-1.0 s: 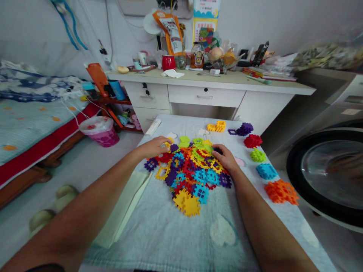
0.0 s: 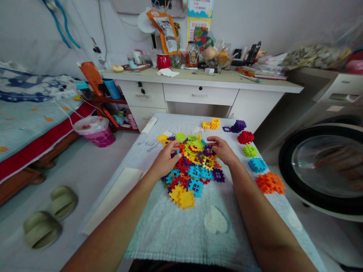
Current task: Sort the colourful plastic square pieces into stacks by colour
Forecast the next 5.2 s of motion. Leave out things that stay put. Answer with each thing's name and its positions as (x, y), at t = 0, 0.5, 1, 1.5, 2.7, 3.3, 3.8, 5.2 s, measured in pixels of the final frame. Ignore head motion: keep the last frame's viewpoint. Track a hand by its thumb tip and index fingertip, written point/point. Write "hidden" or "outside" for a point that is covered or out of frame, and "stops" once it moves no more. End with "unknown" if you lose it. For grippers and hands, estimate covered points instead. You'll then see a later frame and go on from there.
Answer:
lime green plastic piece: hidden (214, 152) (208, 150) (214, 149) (251, 147) stops
purple window square piece: hidden hidden hidden (224, 169) (224, 169) (224, 169) (223, 169) (236, 128)
left hand: (179, 154)/(180, 143) (169, 152)/(167, 148) (170, 151)/(170, 147) (166, 152)/(167, 151) (169, 153)/(168, 151) (169, 153)/(168, 151) (168, 153)/(167, 151) (165, 150)/(166, 149)
right hand: (212, 150)/(207, 141) (210, 155)/(208, 150) (212, 151)/(210, 150) (215, 150)/(211, 148) (254, 150)/(246, 144) (254, 152)/(246, 143) (224, 181)/(217, 164) (238, 134)/(233, 125)

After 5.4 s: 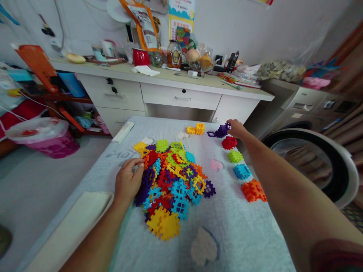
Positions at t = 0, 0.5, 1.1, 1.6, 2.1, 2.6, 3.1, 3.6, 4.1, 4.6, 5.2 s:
purple open frame piece: hidden hidden hidden (190, 170) (192, 168) (204, 154) (203, 154) (211, 132) stops
purple window square piece: (209, 189) (209, 189) (209, 189) (209, 189) (209, 189) (209, 189) (209, 189) (209, 189) (209, 189) (209, 189) (212, 174)
yellow open frame piece: (199, 184) (199, 184) (199, 184) (199, 184) (199, 184) (199, 184) (199, 184) (199, 184) (199, 184) (199, 184) (207, 181)
right hand: (229, 131)/(226, 122) (214, 133)/(210, 127) (214, 132)/(210, 128) (199, 161)/(197, 159) (192, 177)/(187, 167) (206, 153)/(205, 151) (205, 159)/(201, 152) (213, 134)/(210, 129) (212, 132)/(209, 131) (205, 181)/(202, 173) (217, 178)/(208, 163)

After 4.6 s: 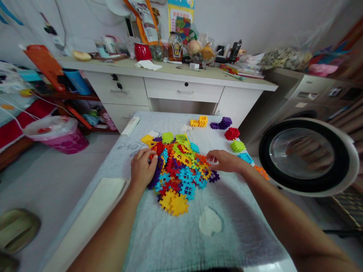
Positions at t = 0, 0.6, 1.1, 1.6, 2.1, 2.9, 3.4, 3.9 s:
purple window square piece: (213, 176) (216, 163) (215, 162) (215, 163) (215, 157) (214, 125) stops
right hand: (209, 168)/(207, 161) (220, 166)/(212, 153) (214, 168)/(212, 160) (214, 168)/(212, 159) (217, 162)/(213, 154) (216, 128)/(213, 121) (217, 125)/(215, 121) (209, 137)/(207, 131)

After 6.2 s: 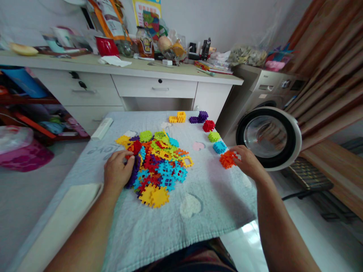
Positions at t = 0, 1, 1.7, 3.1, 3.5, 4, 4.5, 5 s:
yellow open frame piece: (187, 162) (189, 161) (210, 134) (181, 112) stops
yellow solid square piece: hidden hidden hidden hidden hidden hidden (172, 131) (182, 137)
right hand: (234, 157)/(228, 153) (190, 166)/(184, 156) (212, 139)/(204, 130) (184, 115)/(181, 110) (181, 121)/(179, 115) (169, 139)/(168, 135) (176, 129)/(173, 130) (186, 138)/(181, 133)

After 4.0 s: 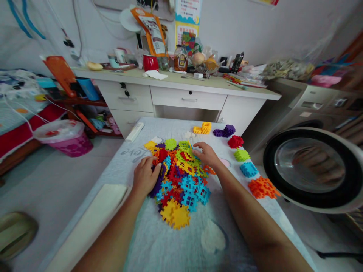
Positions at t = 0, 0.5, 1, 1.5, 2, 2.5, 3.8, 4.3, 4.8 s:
yellow solid square piece: hidden (197, 143) (205, 150) (202, 132) (196, 128) stops
light blue square piece: (197, 155) (197, 155) (197, 155) (197, 155) (197, 155) (197, 155) (241, 157) (251, 168) (256, 172)
right hand: (193, 151)/(192, 147) (201, 142)/(198, 142) (209, 152)/(205, 145) (203, 137)/(200, 128) (196, 130)/(194, 124) (198, 130)/(196, 123) (245, 163)/(234, 152) (256, 170)/(244, 163) (242, 167)/(233, 157)

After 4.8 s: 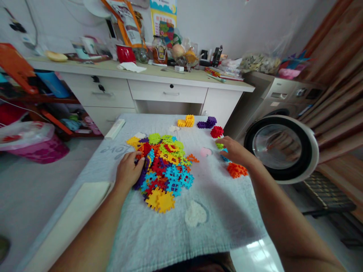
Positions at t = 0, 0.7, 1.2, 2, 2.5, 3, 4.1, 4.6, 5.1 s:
orange open frame piece: (193, 159) (192, 159) (197, 156) (206, 153) (244, 165) (242, 163) (238, 165) stops
lime green open frame piece: hidden hidden (189, 157) (189, 157) (189, 157) (189, 157) (200, 144) (222, 141) (222, 141)
right hand: (221, 153)/(213, 144) (199, 161)/(195, 157) (202, 160)/(198, 159) (207, 159)/(207, 152) (242, 168)/(241, 162) (238, 163)/(238, 156) (199, 150)/(201, 144) (224, 144)/(224, 140) (219, 133)/(220, 130)

